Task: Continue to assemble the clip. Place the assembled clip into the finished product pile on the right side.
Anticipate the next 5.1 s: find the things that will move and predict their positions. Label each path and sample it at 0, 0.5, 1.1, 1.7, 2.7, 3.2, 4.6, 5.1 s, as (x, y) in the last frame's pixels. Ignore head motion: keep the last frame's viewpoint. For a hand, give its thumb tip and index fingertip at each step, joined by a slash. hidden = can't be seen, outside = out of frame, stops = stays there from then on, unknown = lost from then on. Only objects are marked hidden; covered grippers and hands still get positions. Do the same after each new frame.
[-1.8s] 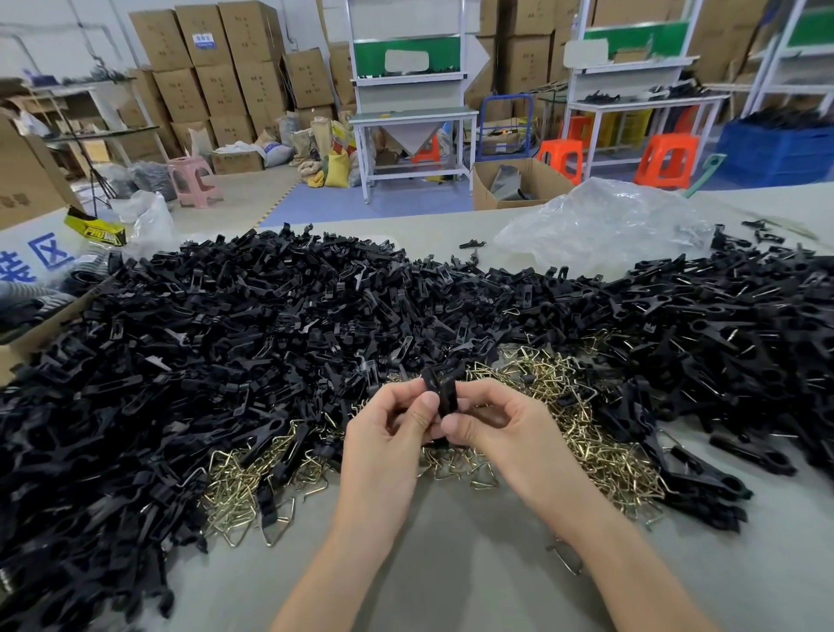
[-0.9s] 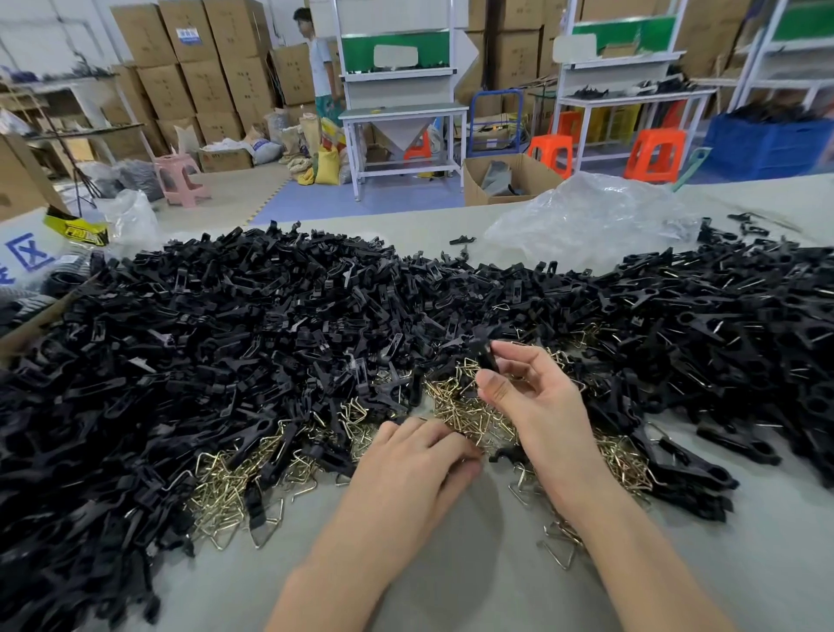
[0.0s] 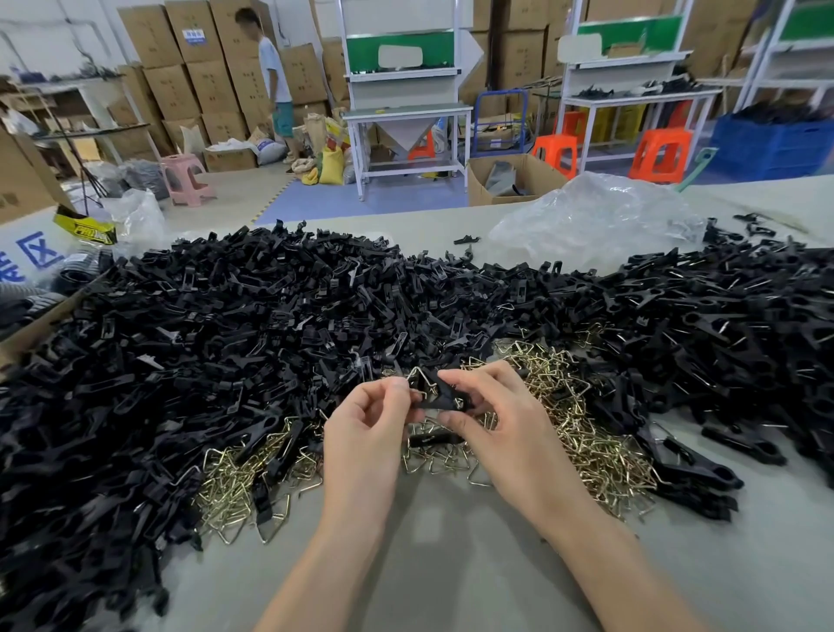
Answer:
black plastic clip: (444, 394) (443, 392) (442, 393) (445, 398) (457, 422) (468, 435) (546, 340) hidden
left hand: (399, 377)/(414, 387) (400, 385)/(410, 402) (401, 386)/(411, 400) (429, 399)/(438, 407) (466, 426)/(484, 410) (450, 447)/(482, 419) (411, 420)/(441, 416) (395, 410)/(391, 375)
right hand: (441, 414)/(437, 369) (438, 411)/(437, 370) (440, 414)/(437, 373) (444, 413)/(440, 377) (432, 429)/(420, 370) (423, 436)/(418, 387) (536, 303)/(516, 308) (484, 348)/(476, 331)

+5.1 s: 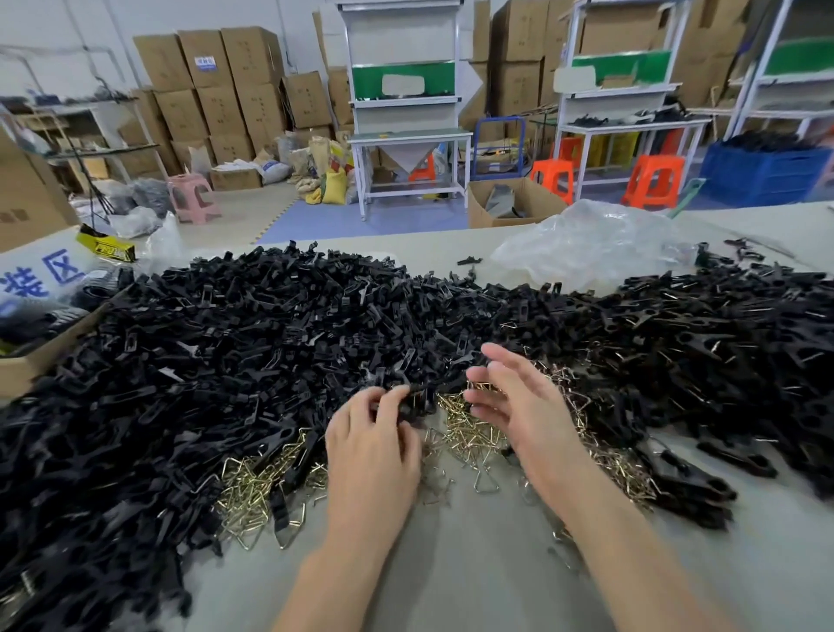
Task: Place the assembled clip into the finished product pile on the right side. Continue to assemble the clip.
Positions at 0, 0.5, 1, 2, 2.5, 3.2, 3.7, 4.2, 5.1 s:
black plastic clip half: hidden hidden (396, 402) (400, 397) (419, 386) (426, 396) (428, 396) (435, 399) (421, 404)
black plastic clip half: hidden hidden hidden (466, 399) (451, 401) (456, 398) (446, 399) (446, 399) (425, 409)
left hand: (405, 424)/(400, 390) (380, 425)/(369, 410) (405, 393)/(408, 374) (404, 396)/(419, 365) (414, 400)/(422, 372) (427, 404)/(436, 369) (419, 403)/(429, 376) (433, 406)/(443, 384) (435, 411)/(422, 395)
right hand: (489, 364)/(481, 349) (453, 412)/(435, 389) (434, 408)/(423, 383) (458, 403)/(461, 361) (445, 413)/(444, 372) (448, 406)/(451, 365) (443, 414)/(443, 370) (444, 413)/(446, 370) (530, 379)/(510, 358)

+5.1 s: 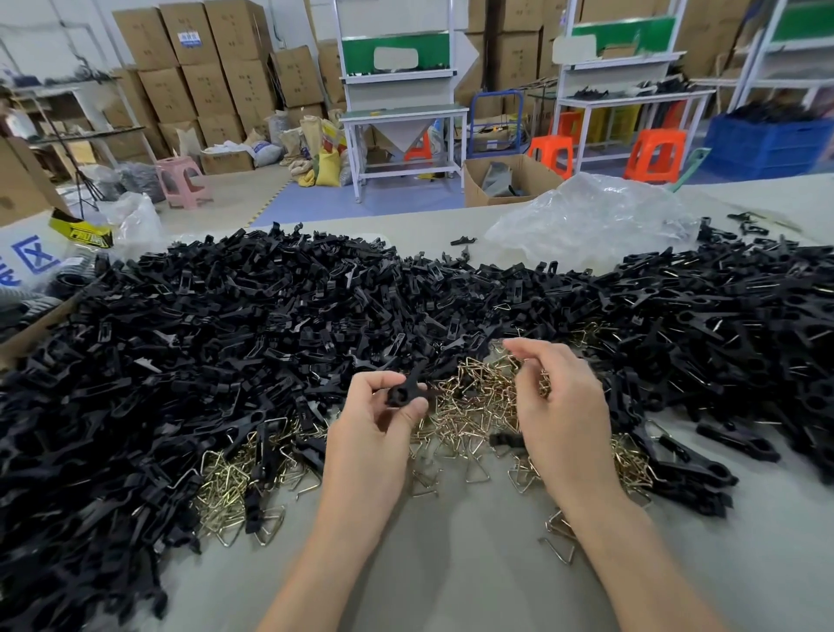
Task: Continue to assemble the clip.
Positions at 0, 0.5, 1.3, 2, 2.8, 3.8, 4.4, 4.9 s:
black plastic clip half: (408, 391) (409, 393) (410, 385) (428, 390) (447, 405) (482, 420) (494, 419) (481, 414)
black plastic clip half: (412, 396) (413, 398) (414, 390) (432, 397) (449, 413) (482, 423) (494, 422) (481, 417)
gold wire spring: hidden hidden (485, 379) (460, 389) (466, 401) hidden hidden hidden
left hand: (423, 398)/(409, 382) (426, 401)/(410, 385) (427, 393)/(410, 376) (439, 408)/(429, 385) (453, 422)/(448, 388) (472, 416)/(489, 399) (466, 420)/(483, 416) (458, 410)/(475, 401)
right hand: (524, 363)/(503, 341) (496, 393)/(491, 393) (491, 360)/(481, 351) (472, 381)/(467, 356) (463, 400)/(477, 338) (458, 389)/(426, 375) (467, 389)/(437, 368) (453, 385)/(432, 366)

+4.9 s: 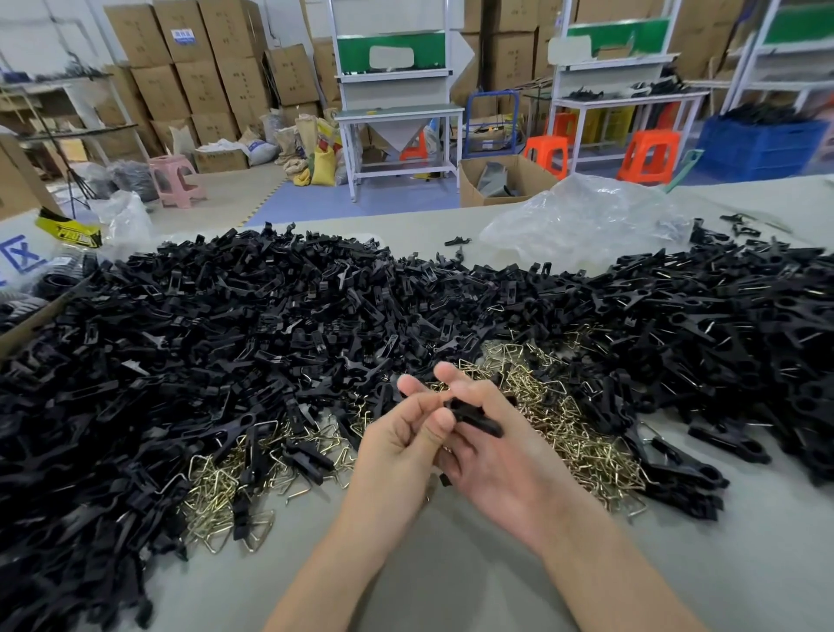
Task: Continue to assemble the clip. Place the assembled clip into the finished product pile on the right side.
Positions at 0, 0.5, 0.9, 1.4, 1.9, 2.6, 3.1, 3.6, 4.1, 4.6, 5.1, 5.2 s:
black plastic clip half: (473, 417) (512, 295) hidden hidden hidden hidden hidden hidden hidden hidden hidden hidden
black plastic clip half: (473, 420) (515, 298) hidden hidden hidden hidden hidden hidden hidden hidden hidden hidden
black plastic clip half: hidden hidden hidden hidden (369, 398) (383, 388) (397, 382) (403, 383) (407, 381) (407, 386) (415, 391) (416, 391)
black plastic clip half: hidden hidden hidden hidden (418, 404) (447, 372) (496, 375) (457, 391) (455, 388) (442, 388) (431, 390) (430, 390)
left hand: (450, 413)/(467, 404) (403, 392)/(421, 376) (380, 408)/(362, 380) (375, 423)/(371, 413) (384, 396)/(396, 392) (389, 387)/(405, 361) (398, 383)/(413, 359) (407, 383)/(428, 373) (414, 385)/(410, 357) (417, 392)/(429, 369) (424, 396)/(447, 386) (424, 396)/(447, 383)
right hand: (444, 388)/(423, 368) (507, 302)/(501, 298) (477, 349)/(474, 316) (429, 409)/(415, 387) (421, 413)/(418, 395) (465, 371)/(461, 360) (492, 356)/(485, 344) (457, 374)/(460, 340) (453, 383)/(462, 337) (442, 387)/(443, 338) (437, 390)/(433, 351) (436, 391)/(432, 358)

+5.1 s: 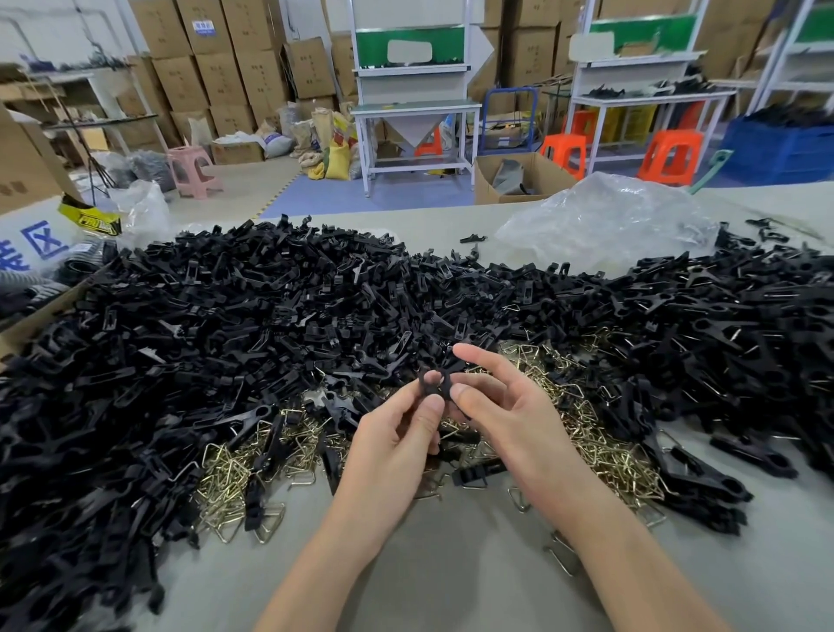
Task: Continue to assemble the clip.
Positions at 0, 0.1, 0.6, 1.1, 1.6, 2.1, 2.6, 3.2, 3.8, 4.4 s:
black plastic clip half: (430, 390) (431, 390) (425, 396) (406, 384) (413, 387) (428, 386) (423, 381) (429, 384) (445, 390) (445, 382)
black plastic clip half: (446, 390) (445, 390) (435, 402) (410, 391) (417, 394) (432, 394) (427, 389) (433, 392) (449, 401) (450, 395)
gold wire spring: hidden hidden hidden hidden hidden (483, 370) (462, 379) (467, 384) stops
left hand: (439, 395)/(464, 386) (439, 396)/(464, 383) (450, 414)/(444, 364) (423, 389)/(415, 374) (432, 393)/(419, 376) (435, 403)/(435, 372) (429, 397)/(424, 369) (436, 403)/(433, 373) (449, 409)/(448, 382) (445, 403)/(449, 375)
right hand: (452, 390)/(450, 350) (451, 390)/(449, 358) (446, 394)/(431, 381) (510, 371)/(500, 357) (469, 415)/(474, 417) (488, 368)/(487, 371) (493, 379)/(466, 367) (486, 392)/(461, 343) (481, 374)/(502, 320) (474, 385)/(463, 338)

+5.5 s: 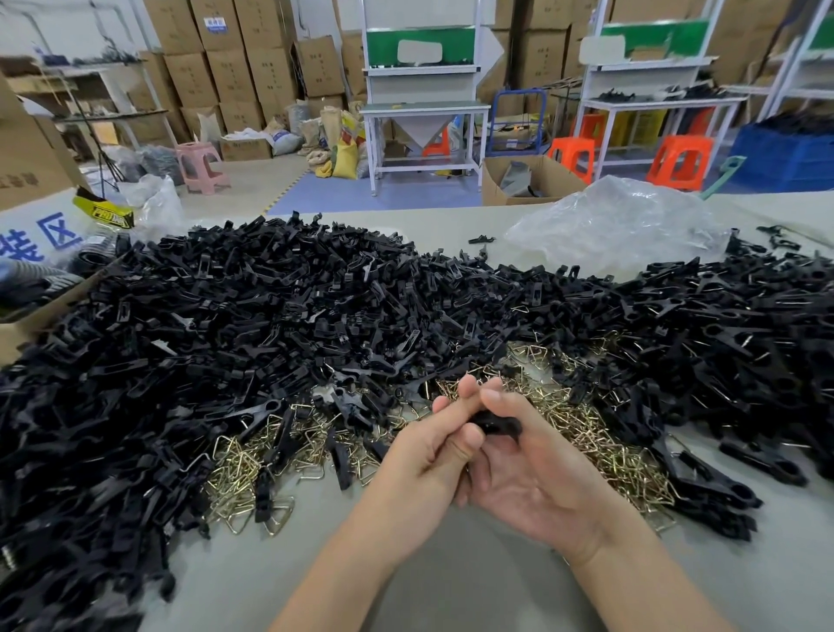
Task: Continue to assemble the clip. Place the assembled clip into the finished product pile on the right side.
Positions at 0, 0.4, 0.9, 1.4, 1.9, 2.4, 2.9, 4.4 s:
black plastic clip half: (494, 422) (496, 420) (470, 375) hidden hidden hidden hidden hidden
black plastic clip half: (495, 426) (497, 424) (473, 381) hidden hidden hidden hidden hidden
black plastic clip half: hidden hidden hidden hidden hidden (326, 319) (357, 335) (439, 433)
left hand: (481, 424)/(505, 383) (488, 429)/(511, 379) (453, 400)/(450, 362) (413, 397)/(411, 365) (336, 357)/(322, 307) (333, 316)/(324, 310) (359, 332)/(371, 319) (458, 429)/(474, 379)
right hand: (476, 399)/(446, 386) (478, 388)/(451, 380) (466, 374)/(454, 359) (525, 309)/(515, 287) (469, 386)/(446, 370) (475, 387)/(450, 372) (484, 404)/(456, 387) (462, 401)/(456, 383)

